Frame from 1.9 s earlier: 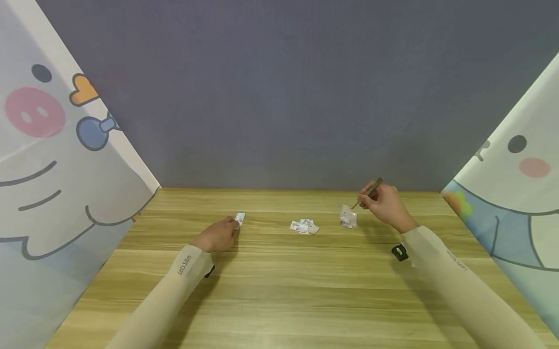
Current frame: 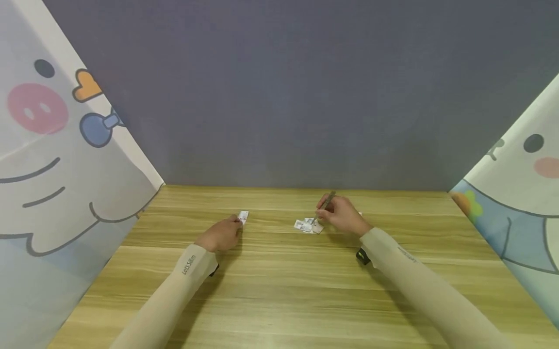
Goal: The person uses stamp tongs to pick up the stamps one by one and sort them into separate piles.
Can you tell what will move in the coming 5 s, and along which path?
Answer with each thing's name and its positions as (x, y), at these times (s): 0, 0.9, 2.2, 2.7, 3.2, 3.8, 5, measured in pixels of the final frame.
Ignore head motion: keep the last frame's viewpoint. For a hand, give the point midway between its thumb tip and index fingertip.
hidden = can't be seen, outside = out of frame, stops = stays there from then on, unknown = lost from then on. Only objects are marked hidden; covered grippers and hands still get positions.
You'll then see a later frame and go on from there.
metal stamp tongs: (323, 207) (319, 207) (328, 213) (327, 208) (318, 207) (320, 194) (266, 193)
small white postage stamp: hidden hidden hidden hidden (303, 224) (303, 211) (250, 213)
left hand: (238, 231) (239, 231) (293, 237) (291, 240) (291, 242) (283, 240) (234, 225)
right hand: (318, 214) (314, 215) (322, 220) (321, 215) (313, 213) (315, 199) (259, 197)

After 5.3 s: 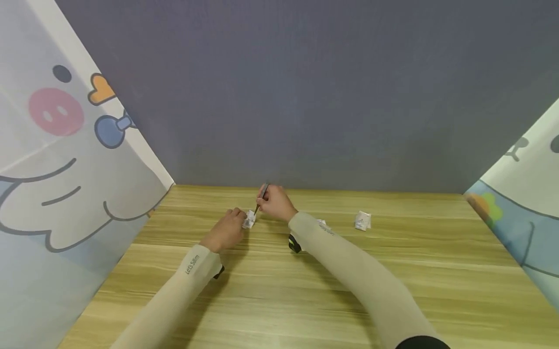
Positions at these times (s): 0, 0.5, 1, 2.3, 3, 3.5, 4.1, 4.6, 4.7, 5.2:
metal stamp tongs: (261, 199) (261, 201) (291, 193) (338, 210) (326, 200) (336, 206) (332, 207) stops
left hand: (239, 227) (243, 233) (246, 234) (247, 235) (246, 235) (246, 235) (247, 235) (262, 224) (278, 227) (303, 237)
right hand: (254, 202) (254, 204) (286, 196) (334, 215) (322, 205) (332, 211) (327, 211) stops

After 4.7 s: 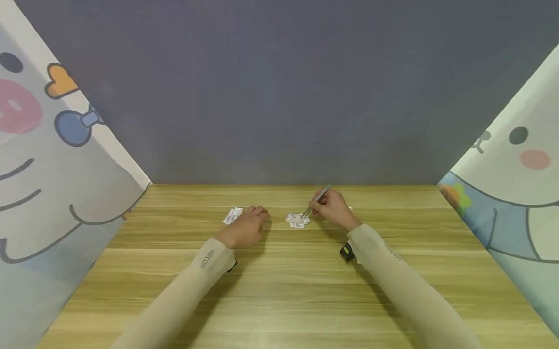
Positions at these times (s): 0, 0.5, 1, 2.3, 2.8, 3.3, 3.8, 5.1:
metal stamp tongs: (315, 203) (314, 204) (315, 200) (324, 193) (359, 187) (361, 194) (358, 188) (320, 196)
small white postage stamp: hidden (297, 218) (297, 218) (305, 209) (338, 205) (346, 213) stops
left hand: (261, 223) (287, 232) (290, 233) (290, 237) (290, 237) (291, 236) (299, 234) (294, 239)
right hand: (311, 206) (310, 207) (309, 204) (320, 195) (355, 189) (360, 197) (354, 192) (314, 200)

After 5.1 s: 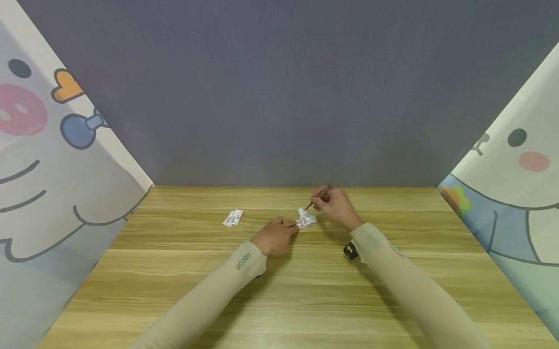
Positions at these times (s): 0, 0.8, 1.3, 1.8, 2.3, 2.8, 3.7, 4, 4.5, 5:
metal stamp tongs: (318, 198) (300, 192) (275, 194) (254, 196) (249, 200) (278, 191) (320, 206) (319, 207) (318, 207) (311, 206)
small white postage stamp: (303, 215) (283, 209) (259, 212) (237, 214) (233, 217) (244, 214) stops
left hand: (292, 240) (262, 226) (236, 222) (228, 223) (233, 232) (237, 232) (244, 230) stops
right hand: (312, 201) (293, 194) (268, 197) (246, 198) (242, 203) (271, 195) (316, 212) (314, 213) (315, 211) (307, 208)

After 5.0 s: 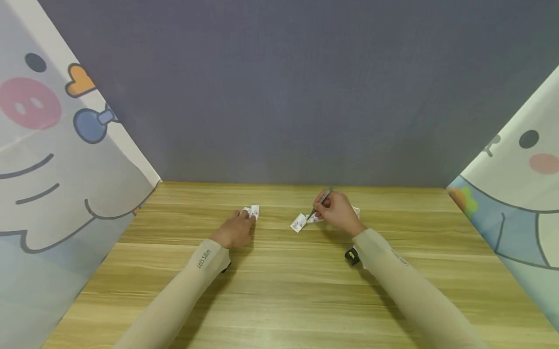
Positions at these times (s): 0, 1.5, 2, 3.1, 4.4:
metal stamp tongs: (319, 205) (267, 188) (260, 193) (332, 199) (335, 201)
small white postage stamp: (299, 223) (252, 208) stops
left hand: (251, 227) (239, 220) (244, 229) (244, 229) (302, 232)
right hand: (315, 207) (261, 191) (255, 196) (329, 201) (332, 206)

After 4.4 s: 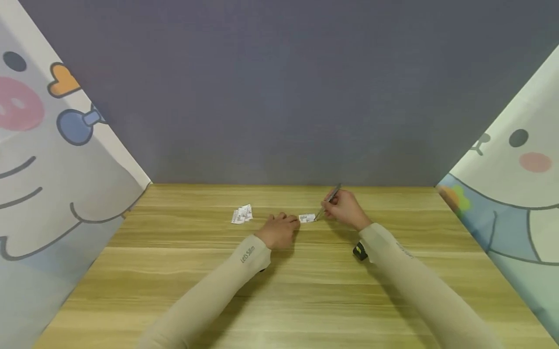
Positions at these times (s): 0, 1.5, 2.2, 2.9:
metal stamp tongs: (328, 202) (293, 186) (256, 192) (279, 193)
small white postage stamp: (307, 218) (274, 203) (244, 209) (246, 209)
left hand: (295, 233) (250, 217) (236, 219) (241, 225)
right hand: (325, 206) (287, 190) (250, 194) (277, 192)

